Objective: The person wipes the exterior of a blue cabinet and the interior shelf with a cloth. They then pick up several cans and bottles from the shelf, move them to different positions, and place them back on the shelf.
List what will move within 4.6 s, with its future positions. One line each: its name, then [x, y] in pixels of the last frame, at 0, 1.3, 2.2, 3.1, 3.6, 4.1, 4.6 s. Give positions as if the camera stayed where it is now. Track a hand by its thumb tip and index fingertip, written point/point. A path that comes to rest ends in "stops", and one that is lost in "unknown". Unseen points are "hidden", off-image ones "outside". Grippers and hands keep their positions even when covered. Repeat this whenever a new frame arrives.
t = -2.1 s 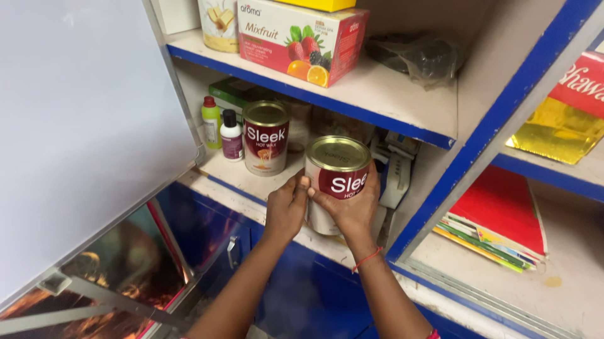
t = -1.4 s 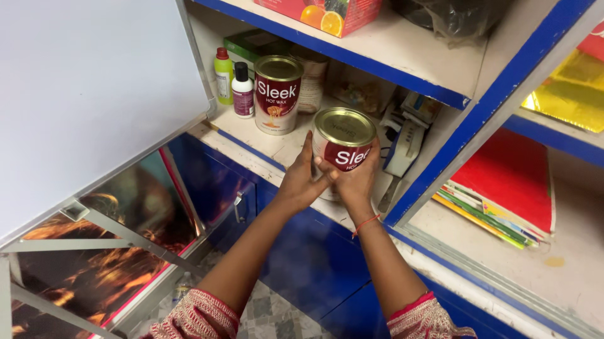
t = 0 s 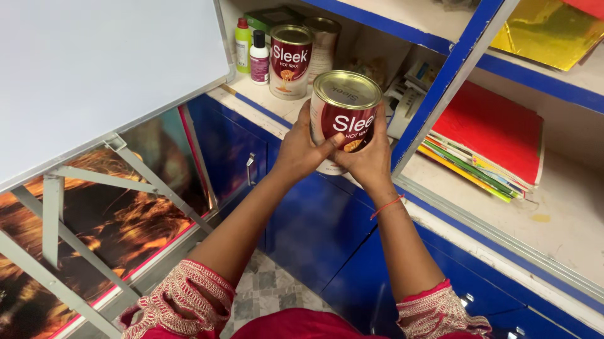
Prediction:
maroon Sleek hot wax can: [343, 121] [402, 138] [471, 160] [466, 171] [462, 176] [470, 185] [470, 181]
left hand: [342, 138]/[305, 98] [398, 164]/[353, 105] [466, 187]/[421, 120] [459, 188]/[430, 144] [456, 194]/[425, 144] [448, 203]/[430, 166] [432, 197]/[434, 157]
right hand: [323, 149]/[378, 94] [377, 169]/[446, 107] [440, 189]/[513, 131] [440, 191]/[498, 153] [433, 195]/[497, 162] [436, 206]/[507, 170] [431, 204]/[507, 178]

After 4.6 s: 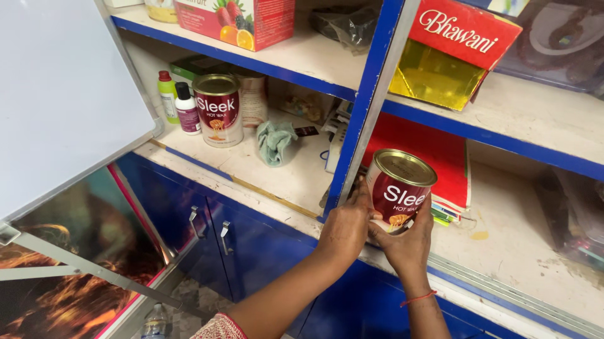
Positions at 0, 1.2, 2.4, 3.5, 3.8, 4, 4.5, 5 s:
maroon Sleek hot wax can: [396, 196] [391, 190] [380, 193] stops
left hand: [364, 216]/[360, 175] [362, 225]/[356, 191] [354, 233]/[348, 195] [276, 197]/[253, 157] [253, 185]/[233, 149] [247, 180]/[224, 147] [238, 170]/[213, 142] [229, 159]/[207, 133]
right hand: [365, 223]/[429, 188] [366, 230]/[428, 189] [357, 226]/[429, 198] [268, 207]/[284, 170] [255, 185]/[270, 150] [250, 182]/[264, 148] [239, 168]/[252, 141] [230, 156]/[241, 132]

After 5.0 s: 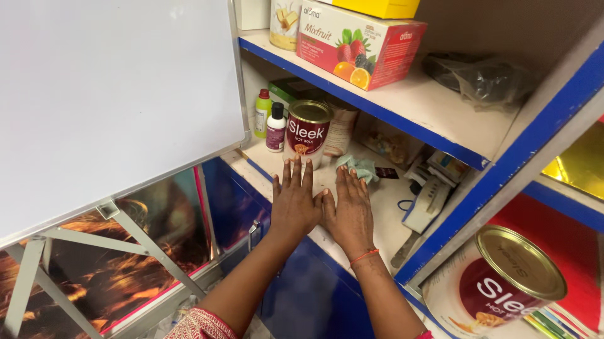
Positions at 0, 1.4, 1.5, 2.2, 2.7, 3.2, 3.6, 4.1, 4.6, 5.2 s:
maroon Sleek hot wax can: [307, 134] [295, 117] [295, 117] [296, 124] [303, 136] [311, 148] [328, 160] [341, 184] [364, 219] [395, 267]
left hand: [323, 192]/[306, 160] [290, 134]/[270, 104] [287, 137]/[271, 109] [293, 138]/[273, 109] [302, 152]/[281, 115] [310, 160]/[291, 120] [316, 161]/[311, 127] [323, 186]/[326, 139] [345, 222]/[346, 167] [370, 276]/[375, 208]
right hand: [327, 191]/[343, 167] [283, 140]/[331, 116] [283, 135]/[328, 113] [289, 138]/[325, 121] [284, 148]/[330, 131] [298, 166]/[344, 142] [305, 173]/[355, 153] [315, 203]/[370, 179] [338, 239]/[396, 216] [360, 287]/[428, 264]

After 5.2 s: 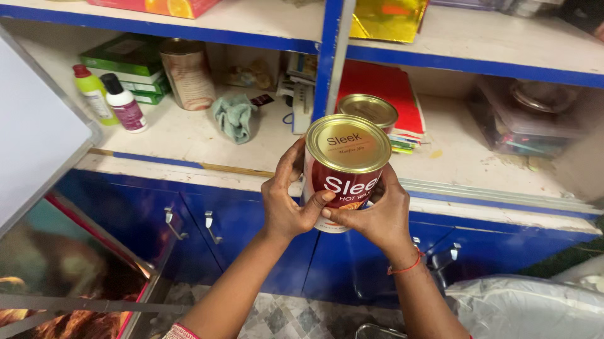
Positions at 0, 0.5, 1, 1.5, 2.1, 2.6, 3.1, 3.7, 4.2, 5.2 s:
maroon Sleek hot wax can: [343, 175] [398, 199] [455, 183] [451, 150] [440, 153] [443, 156] [445, 153] [451, 159] stops
left hand: [334, 194]/[302, 136] [394, 219]/[363, 157] [448, 195]/[423, 136] [440, 153]/[418, 108] [429, 152]/[408, 113] [437, 157]/[411, 117] [436, 167]/[414, 127] [420, 212]/[410, 165] [398, 204]/[382, 155] [313, 180]/[279, 139]
right hand: [325, 209]/[362, 158] [380, 233]/[416, 186] [436, 208]/[470, 174] [430, 167]/[466, 135] [422, 167]/[454, 135] [424, 173]/[458, 138] [430, 174]/[463, 142] [421, 180]/[473, 168] [403, 178]/[453, 162] [314, 177]/[340, 143]

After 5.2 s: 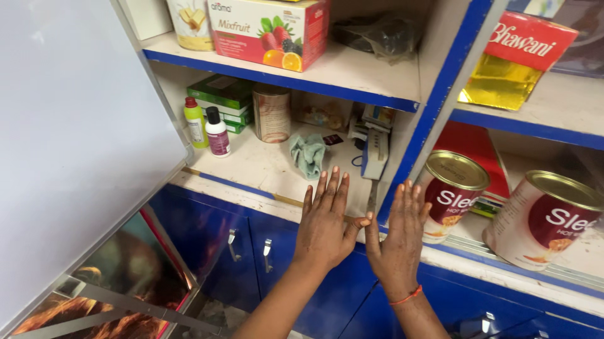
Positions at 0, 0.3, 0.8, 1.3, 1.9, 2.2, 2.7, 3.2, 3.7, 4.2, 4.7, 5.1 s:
purple Sleek hot wax can: [272, 113] [272, 113] [272, 113] [272, 113] [278, 118] [283, 122] [261, 126] [267, 132] [278, 139] [284, 142] [278, 157] [293, 166]
left hand: [371, 217]/[342, 174] [332, 201]/[307, 161] [281, 187]/[259, 152] [263, 176]/[246, 149] [278, 156]/[259, 132] [280, 150]/[260, 129] [273, 146]/[242, 126] [274, 143]/[247, 125] [280, 150]/[253, 126] [284, 162]/[258, 129] [278, 174]/[253, 137] [289, 181]/[268, 142]
right hand: [371, 215]/[402, 185] [333, 199]/[356, 171] [282, 187]/[298, 158] [264, 171]/[269, 155] [285, 128]/[299, 107] [294, 128]/[301, 110] [281, 134]/[279, 118] [271, 146]/[283, 106] [276, 157]/[289, 120] [279, 166]/[298, 123] [274, 181]/[296, 137] [287, 187]/[321, 137]

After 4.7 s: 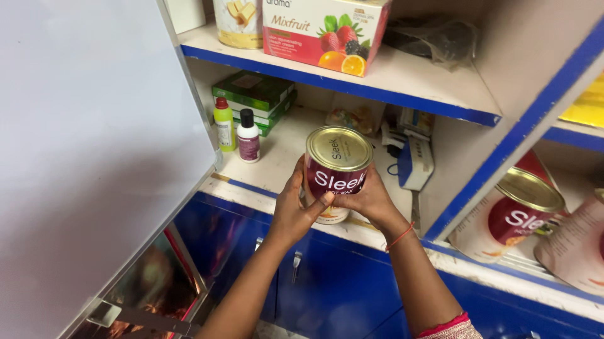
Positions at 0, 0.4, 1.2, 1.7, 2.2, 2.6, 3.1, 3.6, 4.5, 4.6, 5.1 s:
purple Sleek hot wax can: [335, 175] [360, 197] [522, 319] outside outside outside outside outside outside outside outside
left hand: [335, 194]/[304, 152] [353, 205]/[322, 159] [419, 268]/[369, 185] [488, 301]/[429, 203] outside/[521, 219] outside/[601, 225] outside/[591, 189] outside outside outside outside
right hand: [328, 200]/[345, 152] [346, 208]/[376, 154] [393, 262]/[455, 194] [458, 292]/[546, 205] [558, 315]/outside outside outside outside outside outside outside

